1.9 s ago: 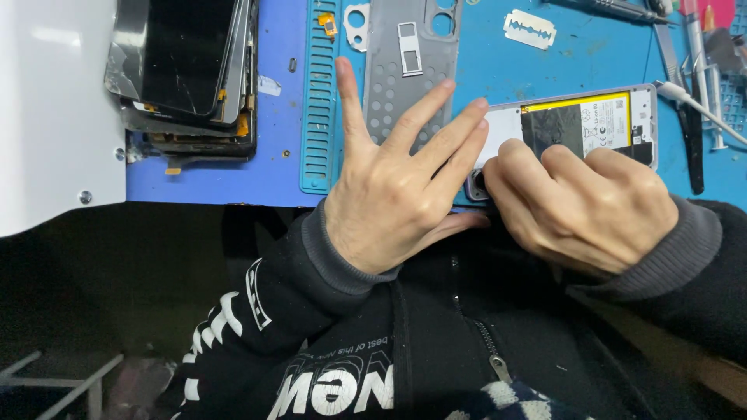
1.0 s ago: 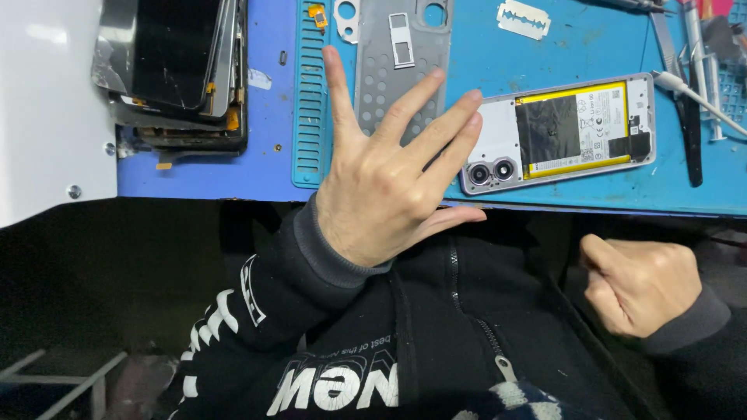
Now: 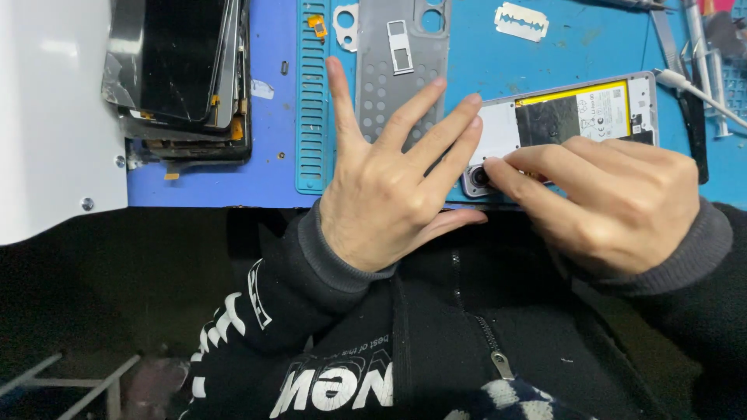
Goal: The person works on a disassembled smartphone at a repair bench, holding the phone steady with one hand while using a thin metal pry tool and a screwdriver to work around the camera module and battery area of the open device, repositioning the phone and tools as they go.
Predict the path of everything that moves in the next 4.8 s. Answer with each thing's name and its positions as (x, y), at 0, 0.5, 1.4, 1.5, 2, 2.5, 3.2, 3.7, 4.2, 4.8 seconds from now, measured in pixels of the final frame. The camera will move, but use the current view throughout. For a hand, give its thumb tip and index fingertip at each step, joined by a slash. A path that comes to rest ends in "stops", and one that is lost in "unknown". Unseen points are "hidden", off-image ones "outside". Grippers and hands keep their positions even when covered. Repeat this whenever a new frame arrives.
right hand: (534, 193)/(501, 158) (515, 187)/(507, 160) unknown

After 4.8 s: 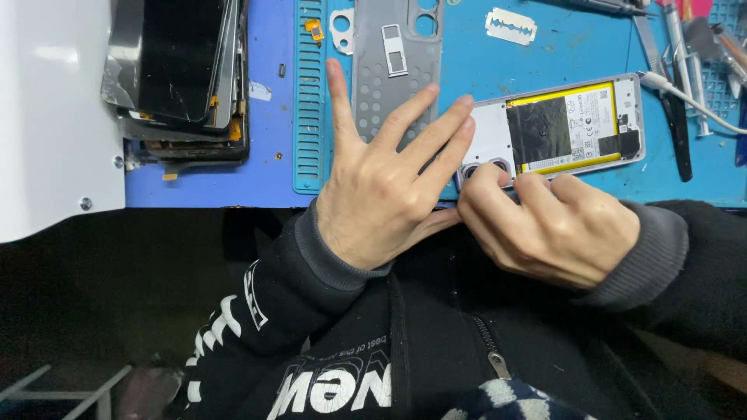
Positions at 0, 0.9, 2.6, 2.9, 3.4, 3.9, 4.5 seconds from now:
opened smartphone with yellow-edged battery: (549, 131) (559, 129) (544, 126) (534, 127) stops
black curved tweezers: (678, 132) (678, 132) (704, 180) (589, 167) (578, 177) (580, 160) (579, 168)
small wooden-handled brush: (724, 50) outside (738, 44) hidden hidden hidden hidden
left hand: (468, 206)/(465, 122) (475, 192)/(473, 124) (475, 217)/(461, 112) (466, 223)/(452, 120) stops
right hand: (491, 198)/(495, 177) outside (697, 188)/(704, 182) (537, 171)/(570, 154) (528, 171)/(558, 154) (528, 162)/(560, 145) (528, 166)/(561, 148)

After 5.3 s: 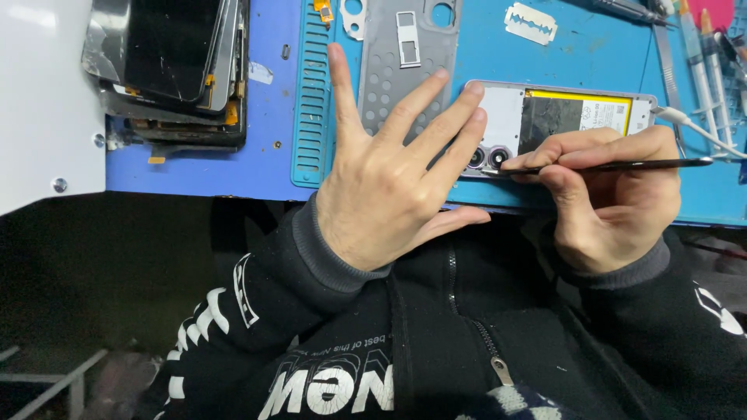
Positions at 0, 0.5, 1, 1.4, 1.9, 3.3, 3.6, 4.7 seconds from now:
black curved tweezers: (601, 167) (601, 164) (603, 163) (599, 164) (601, 163) (563, 227) (584, 209) (580, 214)
right hand: (548, 160)/(591, 144) (550, 160)/(590, 147) (550, 158)/(588, 142) (549, 159)/(586, 143) (548, 159)/(582, 145) (514, 207)/(547, 193) (527, 197)/(559, 183) (518, 195)/(565, 181)

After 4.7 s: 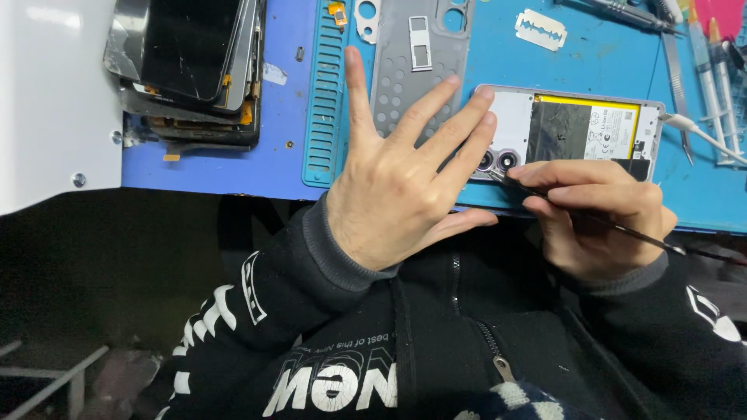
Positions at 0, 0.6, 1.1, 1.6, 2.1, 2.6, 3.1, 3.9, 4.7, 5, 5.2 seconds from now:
black curved tweezers: (587, 215) (526, 234) (559, 232) (599, 202) (600, 187) (610, 173) (606, 191) (610, 181) (606, 206) (595, 216) (584, 226)
right hand: (525, 194)/(574, 181) (510, 213)/(519, 222) (527, 213)/(544, 211) (536, 188)/(577, 172) (535, 179)/(576, 167) (549, 172)/(589, 156) (542, 185)/(585, 162) (554, 180)/(590, 168) (543, 193)/(590, 174) (532, 197)/(575, 184) (527, 195)/(566, 191)

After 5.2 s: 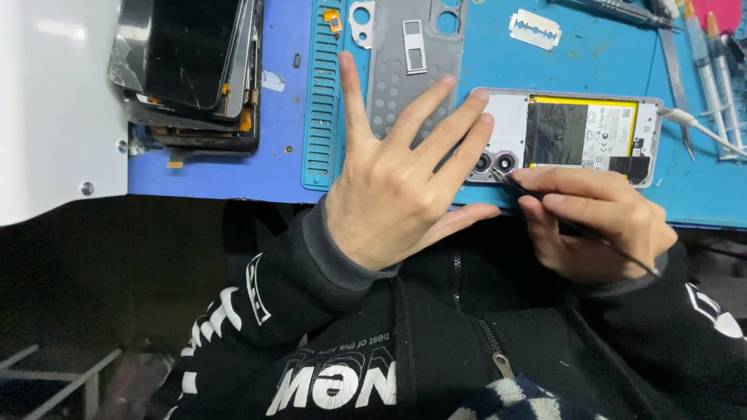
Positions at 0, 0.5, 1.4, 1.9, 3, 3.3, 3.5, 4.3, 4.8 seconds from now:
black curved tweezers: (577, 225) (607, 181) (628, 209) (654, 209) (610, 192) (610, 183) (613, 188) (605, 196) (617, 191)
left hand: (484, 211)/(481, 118) (482, 215)/(479, 120) (488, 210)/(500, 180) (422, 283)/(394, 279) (451, 211)/(450, 191) stops
right hand: (520, 195)/(557, 191) (548, 173)/(590, 160) (566, 208)/(600, 188) (626, 211)/(645, 186) (542, 192)/(578, 169) (565, 179)/(608, 161) (554, 183)/(593, 168) (540, 191)/(584, 174) (553, 188)/(596, 171)

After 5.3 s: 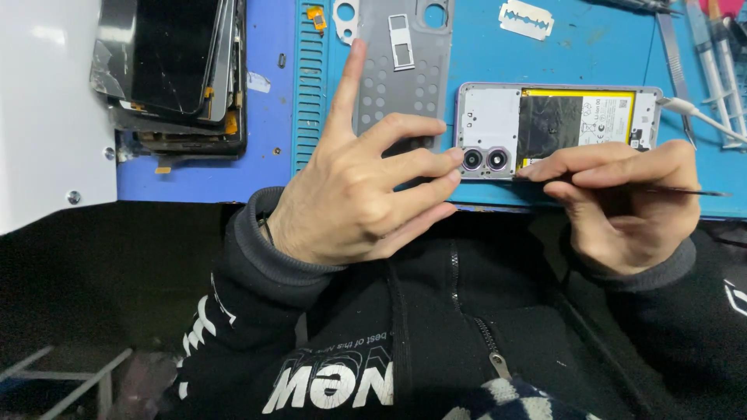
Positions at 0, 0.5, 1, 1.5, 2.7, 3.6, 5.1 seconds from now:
black curved tweezers: (616, 186) (609, 179) (612, 183) (615, 175) (651, 157) (611, 197) (588, 210)
left hand: (441, 208)/(442, 192) (442, 206)/(443, 191) (441, 208)/(441, 192) (443, 208)/(442, 192) (445, 257)/(404, 229) (471, 210)/(466, 118) (464, 202)/(469, 136)
right hand: (551, 180)/(598, 165) (545, 181)/(592, 164) (545, 182)/(591, 165) (551, 175)/(598, 156) (605, 151)/(649, 132) (544, 184)/(577, 172) (530, 194)/(561, 187)

